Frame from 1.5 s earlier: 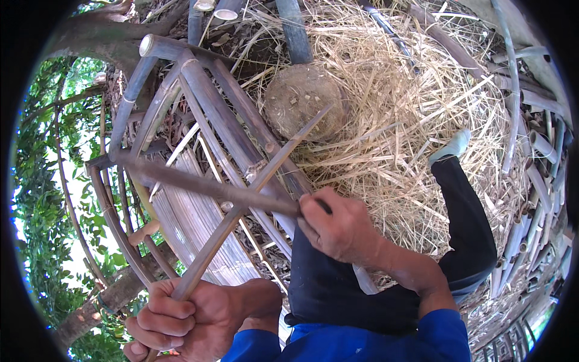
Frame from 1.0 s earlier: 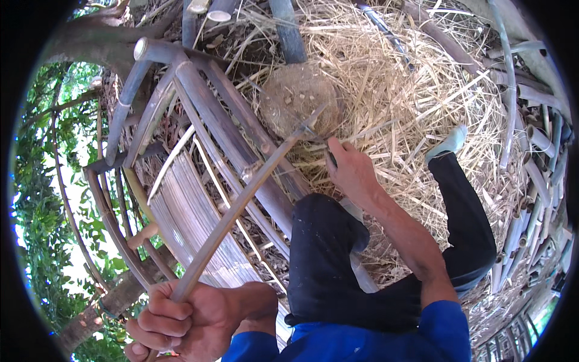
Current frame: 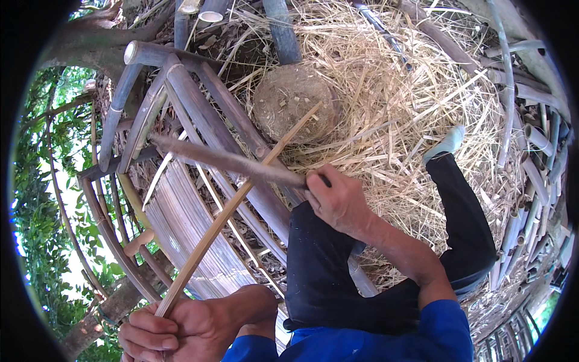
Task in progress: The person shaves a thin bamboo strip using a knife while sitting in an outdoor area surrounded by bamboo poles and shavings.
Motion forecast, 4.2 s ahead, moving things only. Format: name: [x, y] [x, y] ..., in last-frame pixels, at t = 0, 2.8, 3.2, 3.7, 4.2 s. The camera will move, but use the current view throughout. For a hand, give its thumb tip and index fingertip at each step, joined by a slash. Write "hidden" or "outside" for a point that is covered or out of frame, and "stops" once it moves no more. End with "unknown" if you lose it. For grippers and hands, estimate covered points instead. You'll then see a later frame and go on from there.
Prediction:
long knife with black handle: [244, 167] [232, 138] [191, 170] [213, 177] [205, 167]
thin bamboo strip: [244, 190] [174, 209] [195, 230] [229, 237] [228, 232]
left hand: outside/[159, 361] [225, 252]/[223, 249] [296, 310]/[310, 312] [309, 312]/[319, 319] [303, 307]/[314, 315]
right hand: [310, 182]/[315, 177] [252, 181]/[272, 172] [202, 212]/[221, 191] [231, 210]/[238, 195] [224, 195]/[232, 184]

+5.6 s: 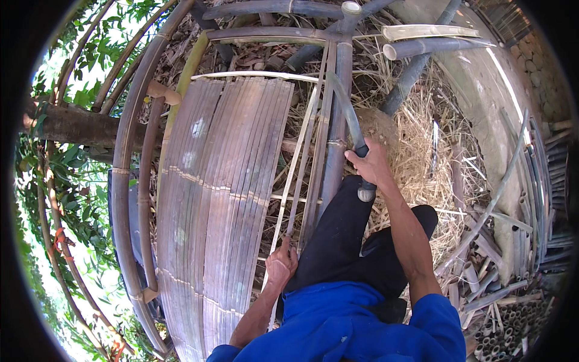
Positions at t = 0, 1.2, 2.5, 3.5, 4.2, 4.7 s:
long knife with black handle: [353, 125] [377, 114] [407, 195] [367, 131] [382, 166] [352, 162]
thin bamboo strip: [301, 172] [337, 127] stops
thin bamboo strip: [286, 192] [286, 164] [312, 138] [445, 204] [429, 194] [420, 174]
left hand: [294, 248]/[287, 237] [262, 243]/[258, 236] [51, 108]/[84, 120] outside/[408, 290] outside/[393, 303] outside/[431, 284]
right hand: [348, 153]/[356, 153] [357, 135]/[364, 142] [393, 225]/[403, 217] [376, 206]/[399, 196] [373, 203]/[384, 197] [370, 196]/[381, 190]

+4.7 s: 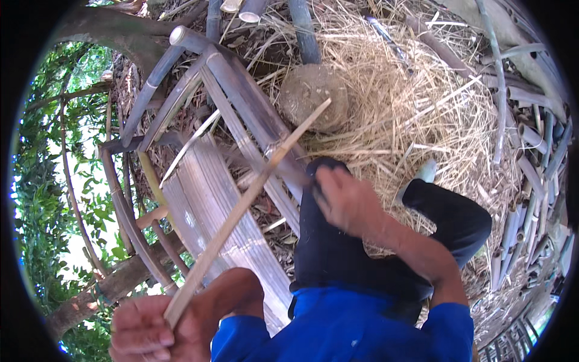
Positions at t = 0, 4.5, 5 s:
long knife with black handle: [276, 168] [323, 96] [334, 96]
right hand: [326, 179]/[332, 164] [341, 119]/[350, 114] [350, 120]/[358, 114]

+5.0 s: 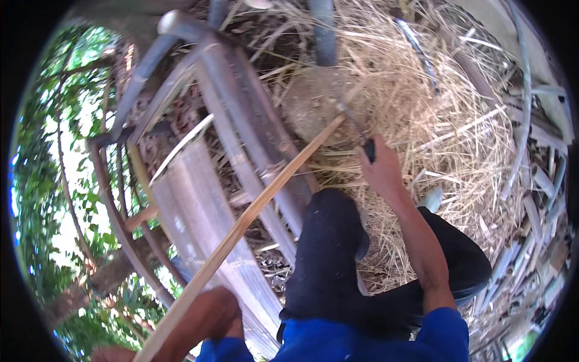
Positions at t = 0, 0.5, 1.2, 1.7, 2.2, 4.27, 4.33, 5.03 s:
long knife with black handle: [348, 116] [272, 229] [274, 243] [224, 263] [191, 291] [241, 219] [231, 232] [320, 136]
thin bamboo strip: hidden [177, 359] outside outside outside [207, 307] [209, 298] [219, 220]
right hand: [363, 148]/[373, 141] [306, 274]/[313, 259] [315, 298]/[316, 287] [298, 307]/[301, 299] [282, 326]/[285, 321] [305, 255]/[308, 252] [302, 260]/[305, 257] [343, 159]/[343, 150]

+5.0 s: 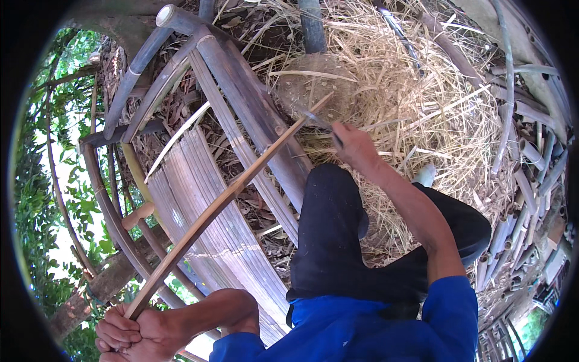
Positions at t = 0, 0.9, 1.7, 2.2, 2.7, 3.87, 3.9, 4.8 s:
long knife with black handle: [314, 119] [290, 174] [222, 238] [278, 160] [337, 110] [227, 195] [232, 182] [328, 110]
thin bamboo strip: [224, 199] [206, 303] [231, 296] [240, 255] [249, 206] [210, 259] [208, 258] [179, 287]
left hand: [104, 358]/[115, 349] outside outside outside outside outside outside outside
right hand: [338, 138]/[337, 130] [327, 218]/[337, 206] [310, 248]/[317, 242] [328, 200]/[331, 190] [351, 131]/[353, 125] [309, 208]/[312, 201] [311, 203]/[313, 196] [353, 149]/[356, 138]

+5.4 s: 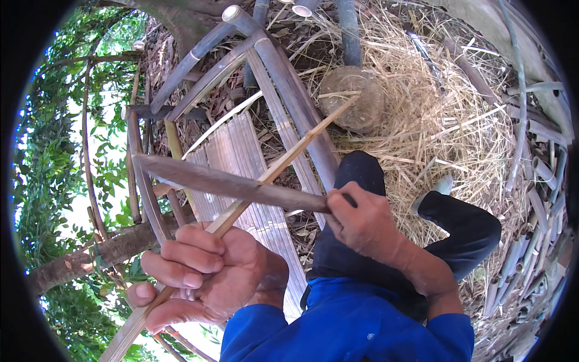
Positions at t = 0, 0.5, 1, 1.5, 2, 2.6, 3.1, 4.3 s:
long knife with black handle: [249, 189] [343, 128] [280, 161] [364, 114] [422, 112] [509, 74] [441, 70] [387, 149]
thin bamboo strip: [241, 205] [259, 182] [270, 173] [273, 145] outside outside [412, 105] [393, 130]
left hand: [151, 331]/[147, 290] [163, 326]/[159, 280] [140, 324]/[149, 289] [94, 283]/[103, 252] [309, 21]/[307, 8] [331, 98]/[335, 74] [378, 195]/[386, 177] [354, 234]/[366, 206]
right hand: [330, 209]/[331, 200] [362, 167]/[365, 164] [346, 186]/[347, 178] [382, 138]/[383, 130] [417, 128]/[423, 129] [500, 134]/[494, 137] [449, 149]/[466, 146] [399, 193]/[437, 177]

